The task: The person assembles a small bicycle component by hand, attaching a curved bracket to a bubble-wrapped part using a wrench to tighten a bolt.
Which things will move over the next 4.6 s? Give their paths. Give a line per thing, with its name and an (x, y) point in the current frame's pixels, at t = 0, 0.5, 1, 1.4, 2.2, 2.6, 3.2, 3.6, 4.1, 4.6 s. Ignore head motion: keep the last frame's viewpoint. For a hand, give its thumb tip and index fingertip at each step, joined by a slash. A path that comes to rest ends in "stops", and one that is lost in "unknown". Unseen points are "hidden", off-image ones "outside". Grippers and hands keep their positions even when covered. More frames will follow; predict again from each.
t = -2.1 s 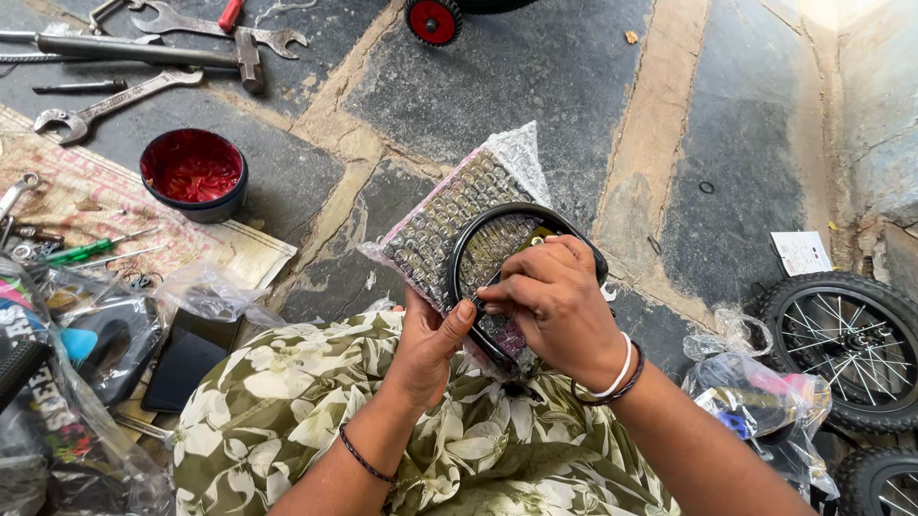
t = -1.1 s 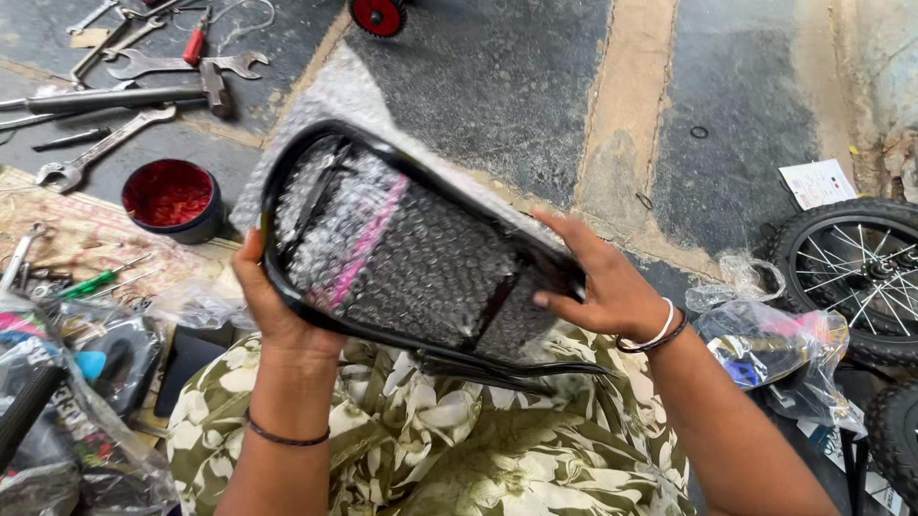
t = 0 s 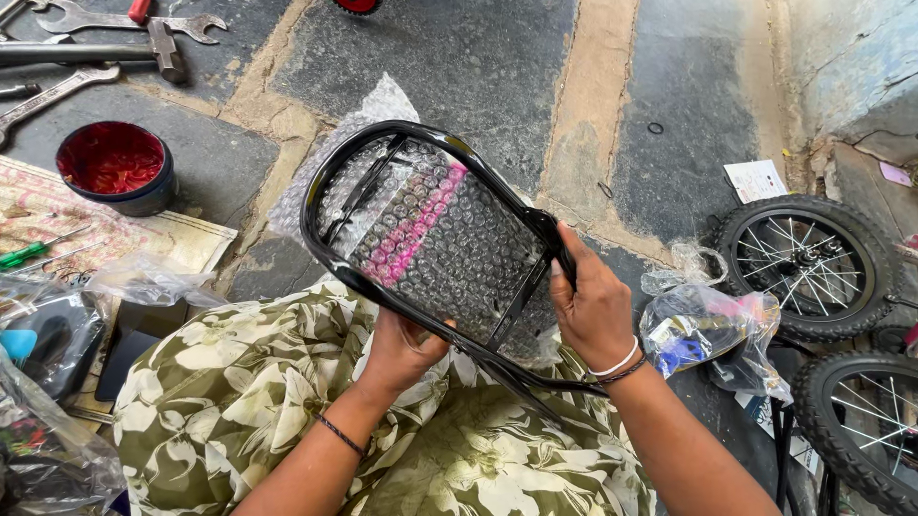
black metal carrier rack with bubble-wrapped pink seat: (427, 241) (447, 259) (472, 279) (479, 282) (467, 275) (455, 277) (417, 264) (407, 273) (406, 270) (413, 264)
left hand: (449, 326)/(431, 289) (457, 334)/(447, 313) (450, 330)/(443, 298) (502, 355)/(426, 299) (471, 329)/(439, 291) (457, 320)/(422, 285) (420, 292)/(378, 282) (452, 321)/(384, 308) (439, 311)/(382, 308) (409, 264)/(350, 272)
right hand: (554, 264)/(563, 224) (554, 257)/(561, 223) (549, 300)/(542, 252) (542, 292)/(544, 251) (535, 284)/(524, 258) (508, 295)/(506, 258) (468, 276)/(466, 241) (464, 284)/(462, 251) (461, 281)/(459, 250) (464, 275)/(464, 248)

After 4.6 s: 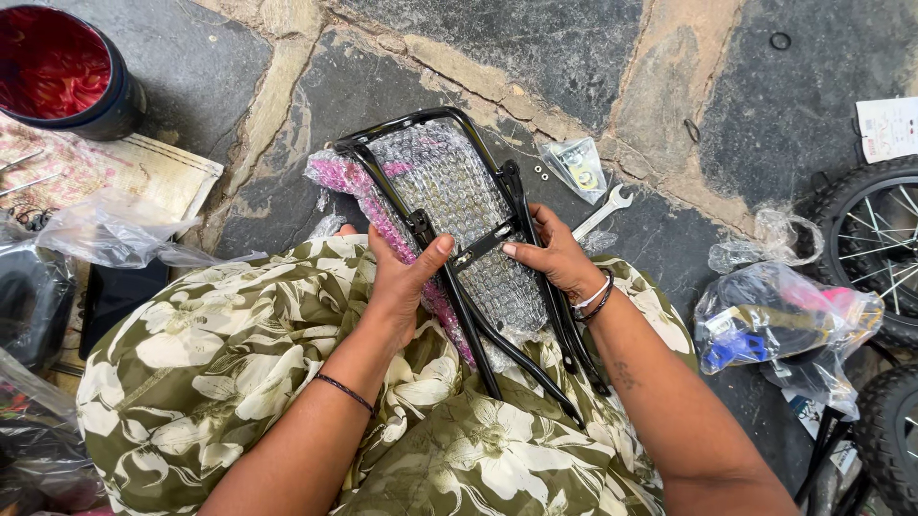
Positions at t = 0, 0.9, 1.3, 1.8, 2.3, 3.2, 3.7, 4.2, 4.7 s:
black metal carrier rack with bubble-wrapped pink seat: (448, 229) (446, 226) (446, 223) (443, 226) (444, 225) (434, 217) stops
left hand: (443, 244)/(373, 227) (431, 246)/(365, 221) (439, 246)/(373, 224) (444, 241)/(379, 223) (447, 239)/(376, 223) (419, 230)/(419, 215) (416, 226)/(434, 214) (422, 226)/(428, 216) (421, 231)/(428, 220)
right hand: (507, 249)/(510, 211) (548, 186)/(554, 176) (557, 167)/(561, 161) (503, 232)/(499, 219) (498, 235)/(504, 223) (513, 218)/(514, 207) (504, 223)/(505, 209) stops

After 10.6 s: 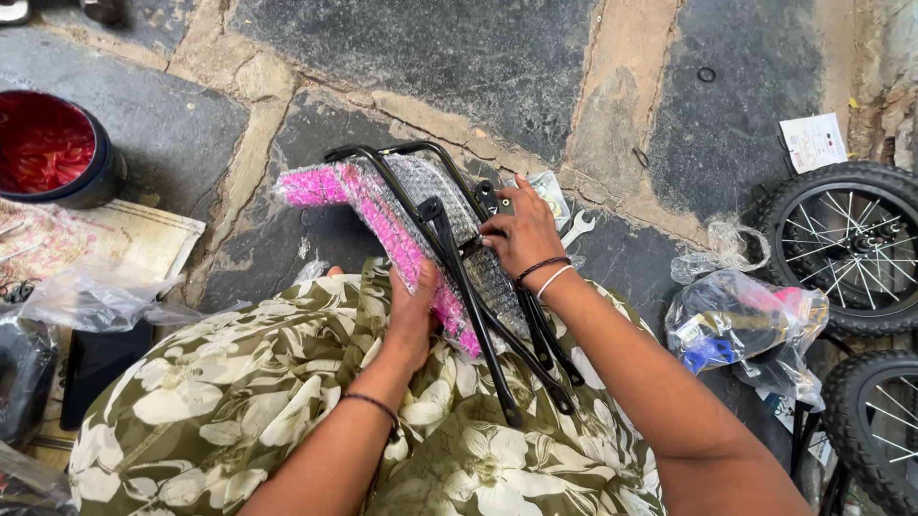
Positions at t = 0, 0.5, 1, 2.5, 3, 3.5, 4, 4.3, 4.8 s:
left hand: (429, 268)/(398, 257) (472, 288)/(372, 258) (462, 294)/(378, 265) (463, 296)/(382, 269) (462, 296)/(383, 268) (467, 295)/(387, 267) (480, 290)/(387, 266) (476, 290)/(386, 267) (446, 279)/(395, 266)
right hand: (484, 244)/(484, 234) (529, 193)/(529, 186) (512, 210)/(513, 196) (453, 275)/(447, 262) (450, 276)/(455, 262) (461, 274)/(461, 252) (467, 268)/(466, 255) (466, 267)/(461, 253) (459, 270)/(456, 262)

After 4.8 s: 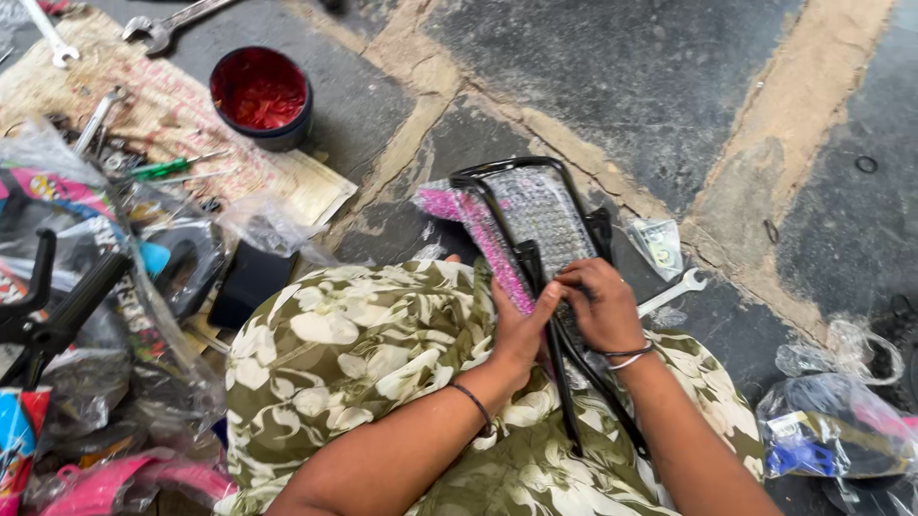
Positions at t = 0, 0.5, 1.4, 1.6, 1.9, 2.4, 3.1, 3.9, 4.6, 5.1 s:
left hand: (554, 290)/(500, 269) (542, 280)/(491, 263) (534, 278)/(485, 262) (534, 278)/(485, 263) (534, 279)/(488, 265) (542, 280)/(488, 268) (540, 277)/(485, 265) stops
right hand: (565, 286)/(563, 278) (556, 294)/(559, 286) (557, 297)/(550, 285) (550, 291)/(561, 289) (594, 261)/(599, 257) (581, 272)/(587, 269) (585, 272)/(587, 261) (580, 264)/(589, 262) (551, 292)/(552, 283) (555, 289)/(560, 283)

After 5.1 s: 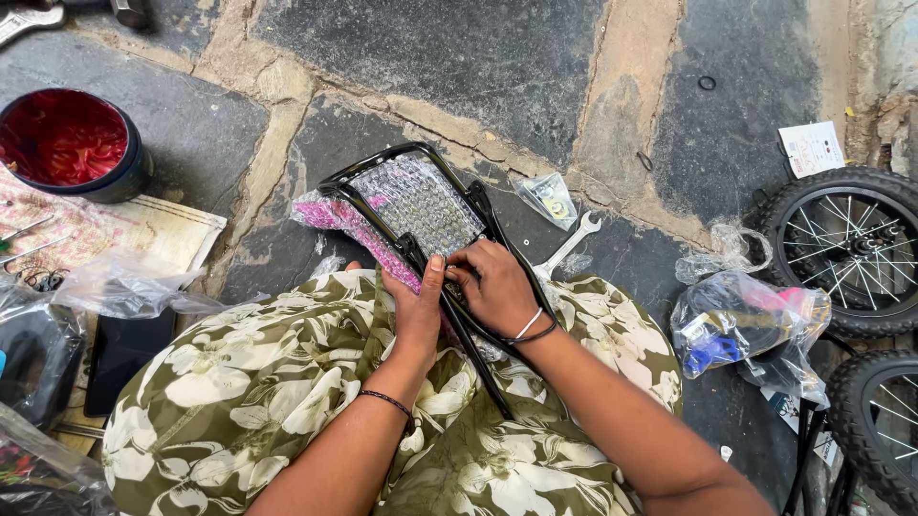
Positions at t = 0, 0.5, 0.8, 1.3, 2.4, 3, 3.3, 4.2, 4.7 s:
black metal carrier rack with bubble-wrapped pink seat: (416, 236) (412, 242) (424, 225) (452, 234) (414, 256) (411, 254) (409, 244) (518, 281) (545, 326)
left hand: (436, 261)/(387, 264) (432, 264)/(382, 265) (434, 271)/(388, 253) (421, 299)/(396, 232) (388, 304)/(357, 253) (387, 300)/(358, 249) (396, 321)/(356, 256) (505, 443)/(434, 301) (544, 487)/(470, 323)
right hand: (455, 270)/(458, 262) (475, 253)/(479, 243) (508, 243)/(523, 186) (557, 293)/(568, 226) (526, 272)/(519, 259) (527, 273)/(516, 264) (533, 294)/(536, 279) (640, 328)/(640, 321) (651, 362)/(675, 336)

